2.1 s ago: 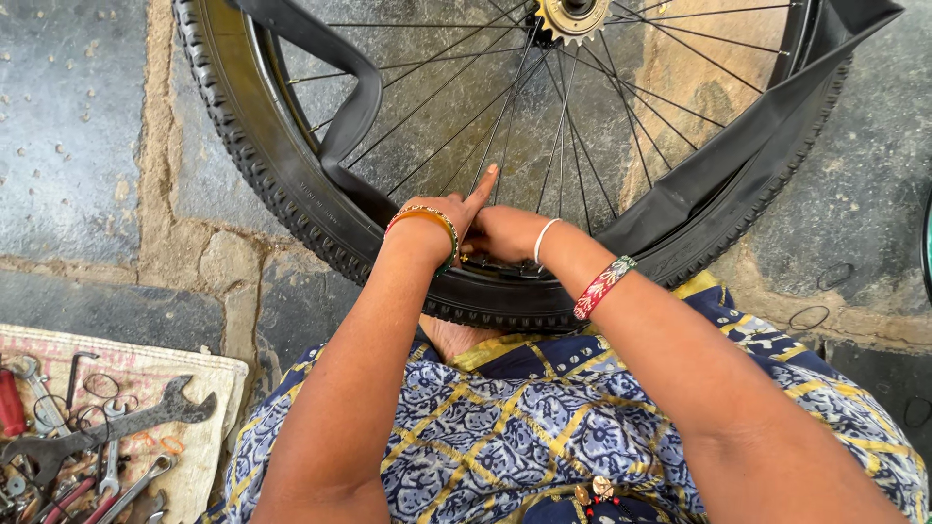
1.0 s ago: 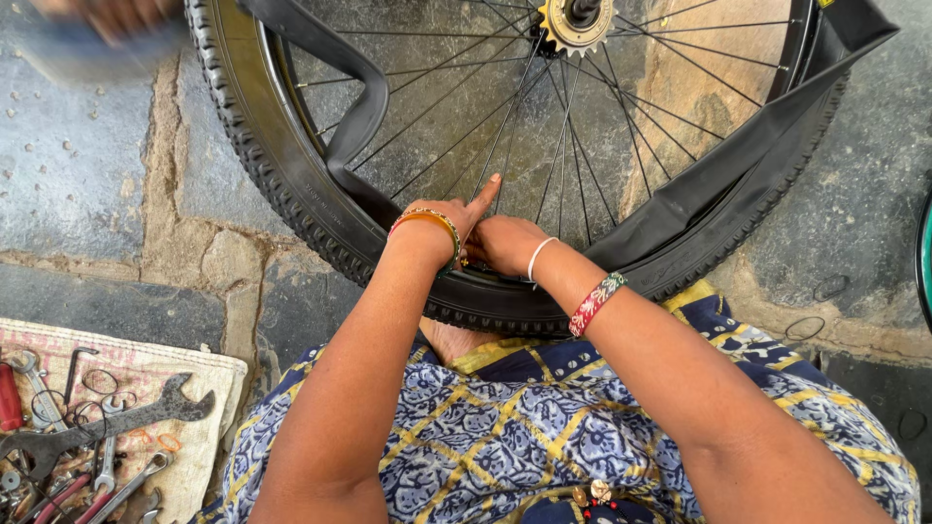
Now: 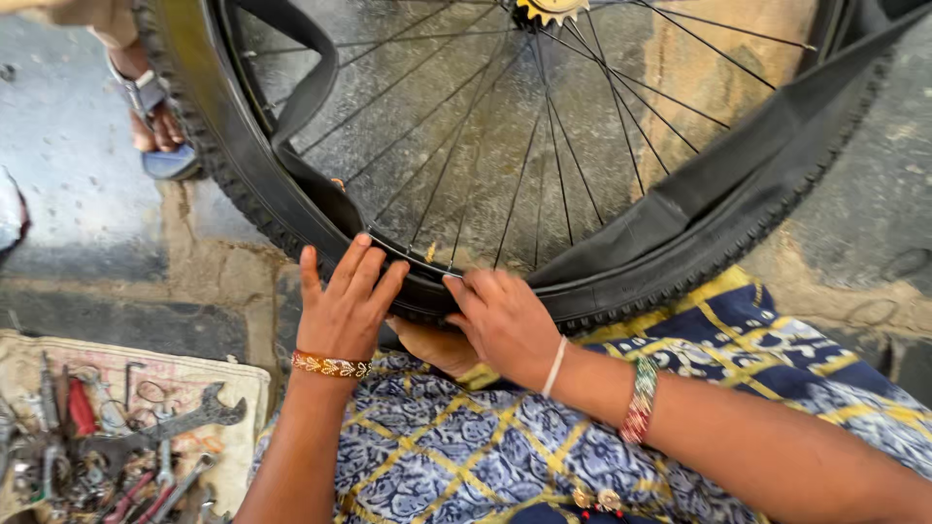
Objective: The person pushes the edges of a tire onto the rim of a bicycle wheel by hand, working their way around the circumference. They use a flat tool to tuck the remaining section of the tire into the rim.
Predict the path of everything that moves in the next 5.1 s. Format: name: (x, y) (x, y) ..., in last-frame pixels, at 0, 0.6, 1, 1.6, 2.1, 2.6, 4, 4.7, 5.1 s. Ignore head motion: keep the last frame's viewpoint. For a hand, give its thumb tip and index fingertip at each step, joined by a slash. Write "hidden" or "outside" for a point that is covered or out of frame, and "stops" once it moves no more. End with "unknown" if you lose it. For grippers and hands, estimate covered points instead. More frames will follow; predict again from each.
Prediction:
bicycle wheel with black tire: (524, 102) (523, 133) (516, 127) (524, 134) (522, 134) (510, 142) (504, 141) (502, 134) (501, 132)
black rubber inner tube: (699, 196) (667, 229) (657, 223) (651, 236) (645, 243) (634, 247) (628, 244) stops
left hand: (379, 292)/(397, 264) (359, 278)/(368, 263) (385, 298)/(405, 264) (356, 178)/(293, 124) (278, 122)/(276, 86) (376, 246)/(339, 231) (327, 201)/(321, 190) (404, 255)/(334, 273) (325, 187)/(255, 185)
right hand: (456, 323)/(449, 278) (537, 305)/(516, 276) (535, 311)/(510, 280) (526, 320)/(507, 296) (514, 320)/(503, 306) (513, 320)/(502, 302) (513, 324)/(504, 310) stops

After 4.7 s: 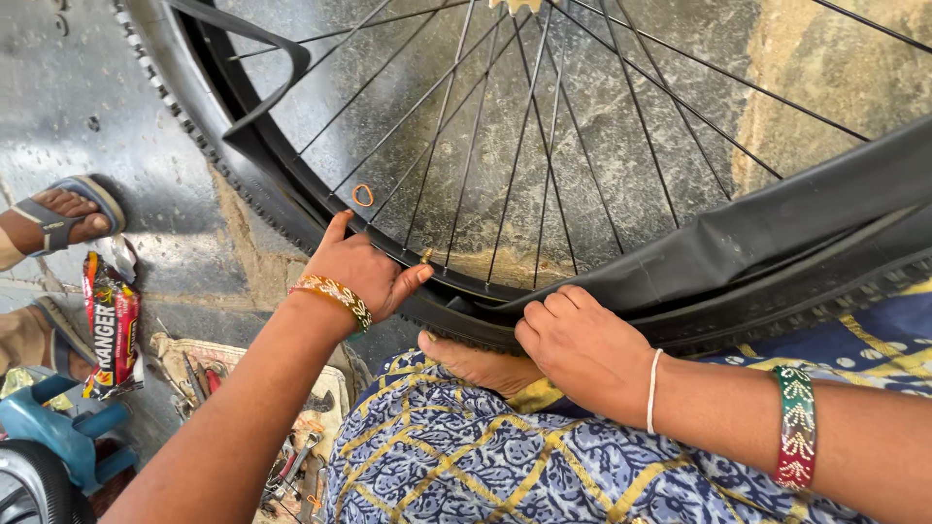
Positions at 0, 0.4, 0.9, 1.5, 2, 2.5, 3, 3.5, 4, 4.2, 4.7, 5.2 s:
bicycle wheel with black tire: (527, 116) (525, 115) (527, 108) (595, 61) (582, 16) (570, 10) (574, 43) (556, 44) (596, 49) (533, 69) (555, 89) (604, 81)
black rubber inner tube: (714, 247) (709, 245) (713, 244) (757, 236) (708, 214) (703, 191) (716, 205) (687, 193) (812, 179) (730, 215) (821, 211) (659, 274)
left hand: (428, 274)/(366, 296) (343, 212)/(283, 219) (266, 149)/(204, 131) (300, 134)/(240, 136) (280, 153)/(268, 151) (266, 158)/(259, 144) (277, 160)/(259, 137) (278, 162)/(265, 138) (296, 153)/(260, 133) (300, 157)/(222, 121) (388, 310)/(391, 265) (401, 303)/(414, 235)
right hand: (550, 353)/(541, 340) (552, 352)/(545, 338) (548, 354)/(541, 341) (356, 235)/(376, 230) (305, 157)/(323, 152) (288, 164)/(280, 184) (304, 133)/(280, 194) (228, 56)/(230, 112) (259, 88)/(280, 110) (500, 321)/(475, 251) (638, 321)/(588, 270) (637, 361)/(591, 308)

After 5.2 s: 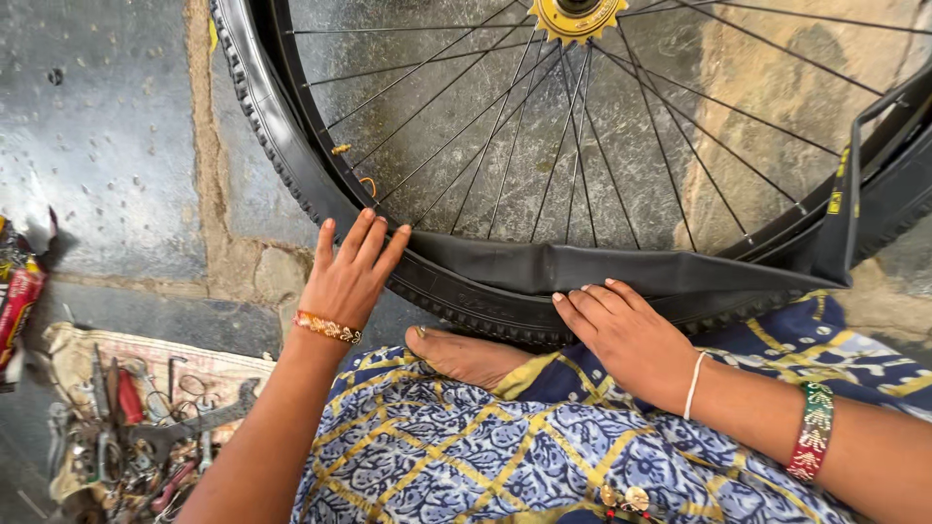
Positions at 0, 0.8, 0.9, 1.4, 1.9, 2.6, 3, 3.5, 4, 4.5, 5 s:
bicycle wheel with black tire: (575, 116) (566, 120) (562, 120) (560, 118) (540, 120) (544, 128) (549, 121) (528, 104) (515, 119) (532, 118) (586, 88)
black rubber inner tube: (612, 269) (630, 272) (627, 271) (642, 273) (666, 276) (713, 276) (805, 247) (816, 189) (772, 186) (787, 220) (850, 199)
left hand: (380, 297)/(400, 233) (380, 263)/(388, 248) (380, 264)/(386, 247) (391, 267)/(398, 254) (403, 311)/(406, 253) (385, 299)/(386, 272) (443, 321)/(427, 282) (503, 333)/(496, 266) (527, 288)/(484, 286) (527, 305)/(506, 290) (509, 340)/(488, 300)
right hand: (595, 341)/(560, 296) (452, 275)/(440, 222) (424, 266)/(416, 218) (441, 285)/(430, 280) (492, 324)/(480, 305) (547, 316)/(532, 281) (626, 273)/(612, 265) (653, 266)/(646, 255) (621, 270)/(614, 253) (594, 327)/(614, 303) (615, 355)/(619, 310)

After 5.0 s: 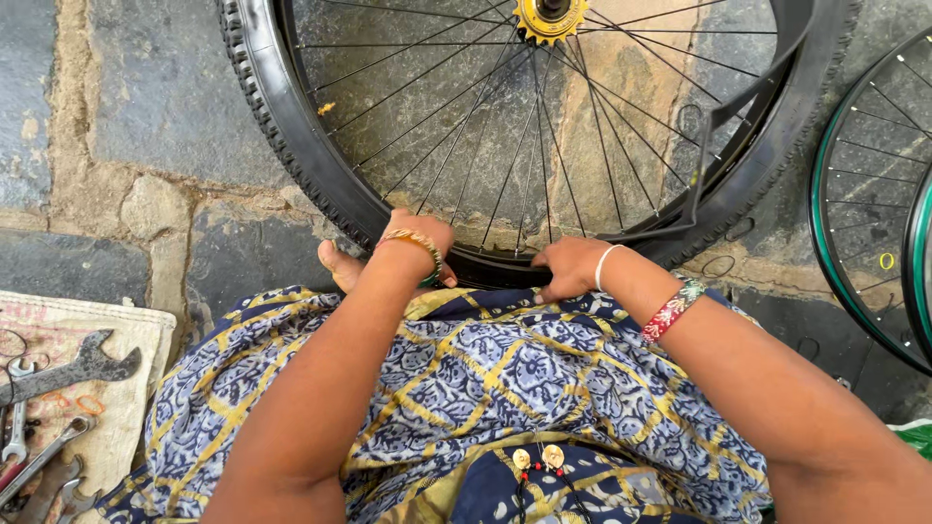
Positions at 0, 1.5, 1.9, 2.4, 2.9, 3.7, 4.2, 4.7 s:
bicycle wheel with black tire: (545, 90) (544, 71) (540, 65) (542, 73) (542, 72) (557, 61) (546, 68) (531, 71)
black rubber inner tube: (696, 196) (714, 154) (719, 124) (720, 127) (719, 119) (697, 109) (661, 109) (649, 117)
left hand: (453, 292)/(430, 259) (400, 239)/(413, 206) (411, 250)/(426, 220) (413, 235)/(428, 230) (408, 246)/(430, 227) (399, 251)/(415, 194) (423, 261)/(436, 202) (438, 235)/(439, 237)
right hand: (541, 303)/(538, 272) (591, 250)/(595, 209) (514, 252)/(504, 222) (503, 275)/(507, 255) (517, 287)/(504, 260) (432, 260)/(410, 227) (493, 320)/(511, 308) (510, 262)/(500, 241)

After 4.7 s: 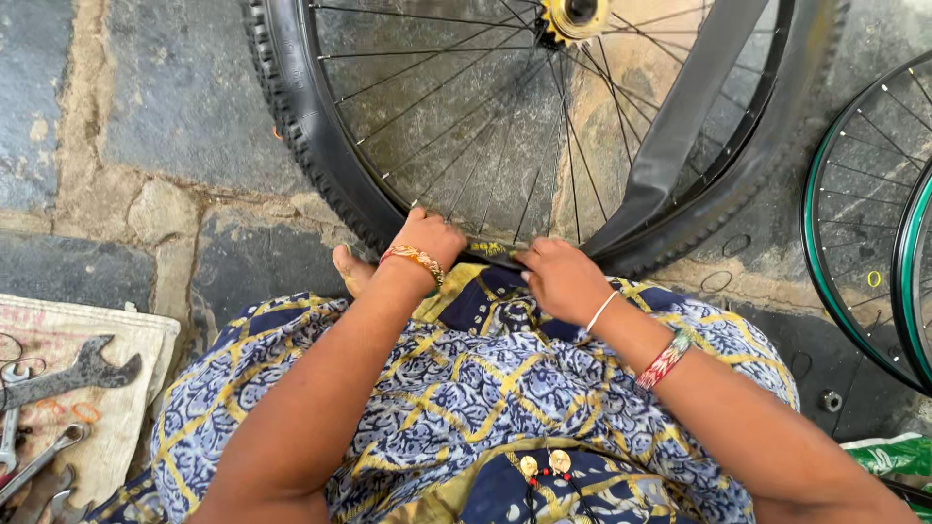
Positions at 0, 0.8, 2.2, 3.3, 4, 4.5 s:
bicycle wheel with black tire: (553, 87) (565, 87) (551, 93) (559, 82) (608, 86) (583, 114)
black rubber inner tube: (670, 138) (673, 129) (675, 130) (666, 151) (692, 194) (684, 211)
left hand: (451, 246)/(451, 249) (427, 264)/(422, 236) (426, 257)/(436, 237) (415, 253)/(433, 179) (406, 220)/(425, 201) (410, 222)/(427, 206)
right hand: (528, 277)/(517, 255) (518, 239)/(513, 232) (539, 271)/(545, 265) (424, 211)/(425, 183) (514, 226)/(498, 199) (515, 265)/(499, 248)

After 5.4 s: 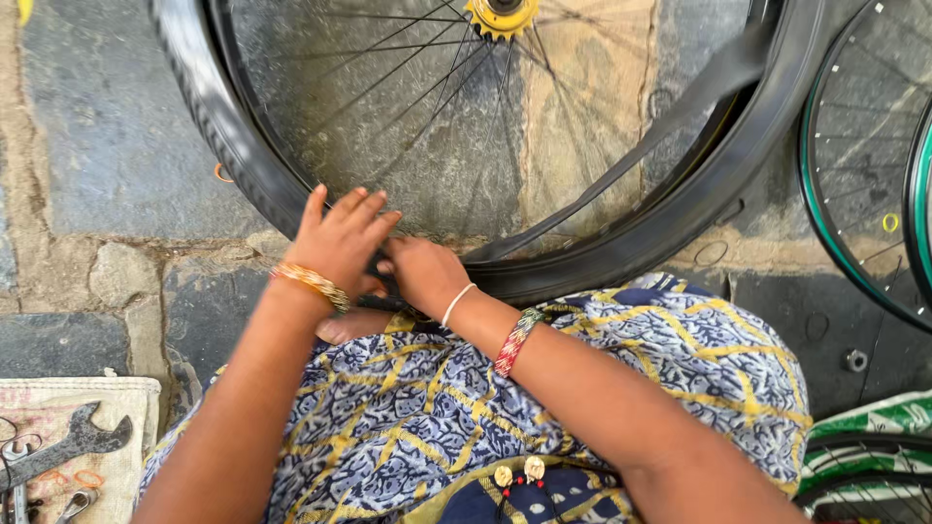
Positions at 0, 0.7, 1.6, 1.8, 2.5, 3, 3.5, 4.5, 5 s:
bicycle wheel with black tire: (495, 95) (482, 92) (470, 92) (473, 87) (478, 83) (472, 69) (486, 70) (452, 37) (448, 50)
black rubber inner tube: (648, 146) (640, 194) (653, 197) (655, 201) (685, 178) (683, 187) hidden hidden hidden
left hand: (378, 291)/(393, 216) (423, 276)/(392, 258) (432, 311)/(396, 278) (407, 290)/(400, 265) (482, 321)/(470, 274) (472, 304)/(460, 277) (481, 296)/(473, 268) (365, 237)/(358, 188) (439, 252)/(422, 227)
right hand: (390, 278)/(394, 259) (503, 268)/(502, 261) (465, 278)/(520, 289) (472, 288)/(488, 276) (554, 301)/(557, 266) (549, 298)/(554, 271) (570, 290)/(571, 260) (503, 230)/(496, 204) (469, 253)/(500, 240)

